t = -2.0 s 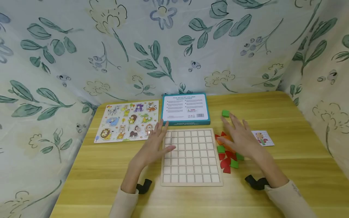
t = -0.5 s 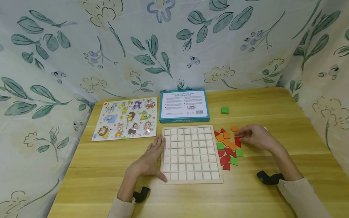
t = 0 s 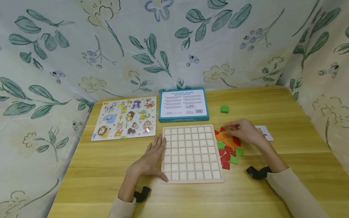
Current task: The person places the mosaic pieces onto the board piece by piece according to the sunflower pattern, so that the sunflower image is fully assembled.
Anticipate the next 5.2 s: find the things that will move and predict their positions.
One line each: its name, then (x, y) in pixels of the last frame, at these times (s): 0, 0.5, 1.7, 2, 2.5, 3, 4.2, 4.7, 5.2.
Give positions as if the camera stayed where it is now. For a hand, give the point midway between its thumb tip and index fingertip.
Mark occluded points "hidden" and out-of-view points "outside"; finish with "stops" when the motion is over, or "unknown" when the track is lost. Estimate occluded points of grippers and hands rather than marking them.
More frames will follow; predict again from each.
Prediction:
red triangle tile: (222, 130) (220, 129) (205, 130) (197, 133) (196, 134) (194, 136) stops
right hand: (228, 131) (223, 130) (207, 132) (199, 135) (198, 136) (196, 136) (199, 137) (197, 136) (214, 132)

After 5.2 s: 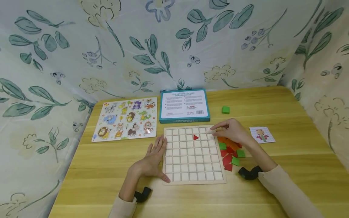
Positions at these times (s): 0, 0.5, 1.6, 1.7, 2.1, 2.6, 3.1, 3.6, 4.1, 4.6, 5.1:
orange square tile: hidden (230, 136) (227, 134) (227, 134) (223, 131) (197, 136) (191, 137) stops
right hand: (215, 133) (234, 137) (231, 135) (231, 135) (227, 132) (202, 136) (194, 138) (193, 138) (193, 137) (225, 135) (244, 146)

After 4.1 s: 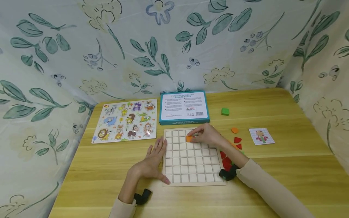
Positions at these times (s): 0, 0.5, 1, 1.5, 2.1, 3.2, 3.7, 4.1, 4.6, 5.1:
red triangle tile: (239, 147) (239, 147) (239, 146) (236, 142) (229, 139) (207, 133) (183, 139) stops
right hand: (193, 138) (225, 136) (243, 147) (239, 142) (233, 139) (211, 135) (186, 140) stops

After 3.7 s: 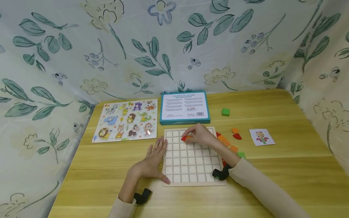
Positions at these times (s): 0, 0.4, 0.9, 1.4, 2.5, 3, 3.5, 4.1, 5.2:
orange square tile: (221, 139) (221, 139) (221, 139) (221, 139) (221, 139) (221, 138) (224, 138) (223, 138) (199, 145)
right hand: (187, 140) (186, 141) (186, 141) (186, 141) (225, 134) (226, 139) (227, 140) (227, 139) (203, 146)

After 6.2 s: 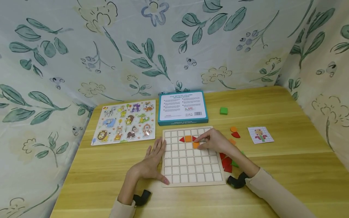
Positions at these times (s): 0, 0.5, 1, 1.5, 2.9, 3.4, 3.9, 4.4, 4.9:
orange round tile: (233, 129) (233, 129) (234, 130) (234, 130) (227, 133) (226, 132) (199, 141) (191, 144) (189, 146)
right hand: (199, 146) (199, 146) (215, 140) (233, 134) (230, 134) (228, 133) (202, 142) (193, 146) (192, 146)

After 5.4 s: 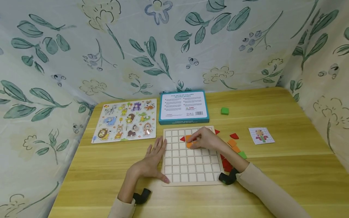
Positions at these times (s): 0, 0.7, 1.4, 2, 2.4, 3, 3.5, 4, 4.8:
right hand: (192, 146) (208, 139) (222, 133) (233, 132) (233, 135) (236, 137) (239, 128) (236, 139) (232, 140)

